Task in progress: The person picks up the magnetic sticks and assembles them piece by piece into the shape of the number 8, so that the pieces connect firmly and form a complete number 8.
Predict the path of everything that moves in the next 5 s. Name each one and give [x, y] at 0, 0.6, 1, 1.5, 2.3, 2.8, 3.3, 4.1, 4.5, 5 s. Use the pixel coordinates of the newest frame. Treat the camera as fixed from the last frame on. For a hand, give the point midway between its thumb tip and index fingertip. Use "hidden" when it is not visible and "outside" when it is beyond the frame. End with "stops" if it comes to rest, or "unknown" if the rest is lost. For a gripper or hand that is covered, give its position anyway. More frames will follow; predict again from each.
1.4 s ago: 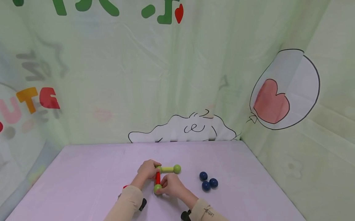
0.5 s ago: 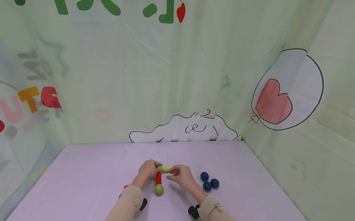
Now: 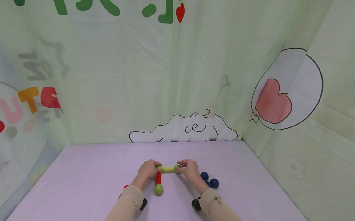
red magnetic stick: hidden hidden hidden hidden [131, 187] [132, 186] [132, 187] [135, 182] [146, 179] [160, 182]
left hand: [170, 168] [170, 168] [170, 168] [169, 167] [145, 176] [141, 185] [138, 186] [144, 182] [154, 180] [167, 182]

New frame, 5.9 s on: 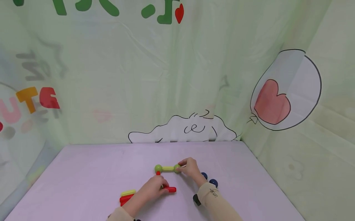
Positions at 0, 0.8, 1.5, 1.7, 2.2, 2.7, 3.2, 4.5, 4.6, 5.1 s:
right hand: [186, 167] [186, 167] [185, 166] [185, 166] [189, 164] [198, 167] [211, 171] [221, 182] [221, 182] [219, 178]

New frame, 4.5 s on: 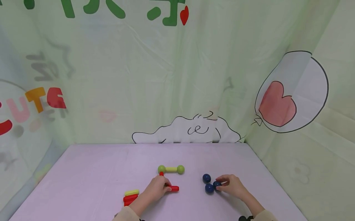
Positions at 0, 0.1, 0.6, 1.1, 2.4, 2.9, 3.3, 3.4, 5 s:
dark blue magnetic ball: [217, 185] [217, 185] [216, 181] [204, 180] [185, 188] stops
left hand: [179, 188] [179, 188] [179, 188] [179, 188] [180, 188] [180, 188] [180, 188] [180, 188] [162, 180]
right hand: [224, 184] [224, 184] [223, 180] [211, 178] [192, 187] stops

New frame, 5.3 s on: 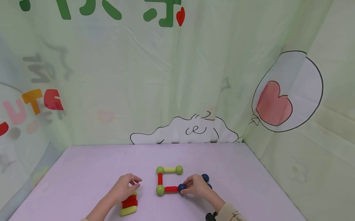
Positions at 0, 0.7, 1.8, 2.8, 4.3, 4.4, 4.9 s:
yellow magnetic stick: [134, 193] [131, 194] [138, 185] [157, 179] [180, 178] stops
left hand: [150, 184] [140, 193] [148, 184] [165, 177] [188, 178] stops

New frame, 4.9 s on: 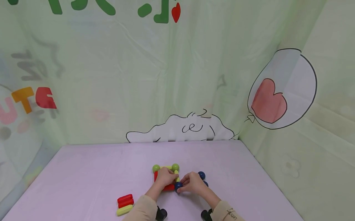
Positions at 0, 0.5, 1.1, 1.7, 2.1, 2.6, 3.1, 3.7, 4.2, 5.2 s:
dark blue magnetic ball: [179, 187] [178, 186] [178, 185] [177, 182] stops
red magnetic stick: [125, 198] [125, 198] [125, 198] [125, 198] [126, 197] [127, 195] [132, 190] [141, 190] [148, 195] [156, 193]
left hand: [186, 176] [183, 175] [169, 174] [145, 189] [137, 196] [138, 195] [142, 189] [151, 188] [158, 191] [165, 190]

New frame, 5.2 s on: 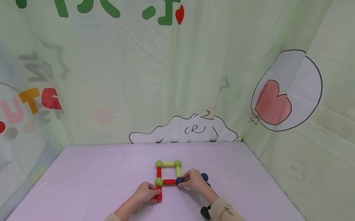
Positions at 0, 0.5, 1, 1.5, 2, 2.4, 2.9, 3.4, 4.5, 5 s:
dark blue magnetic ball: [210, 185] [210, 185] [210, 185] [210, 185] [210, 185] [210, 185] [210, 185] [206, 188] [202, 191] [195, 198]
right hand: [189, 182] [188, 182] [188, 182] [188, 181] [190, 180] [195, 179] [205, 180] [212, 183] [211, 190] [203, 196]

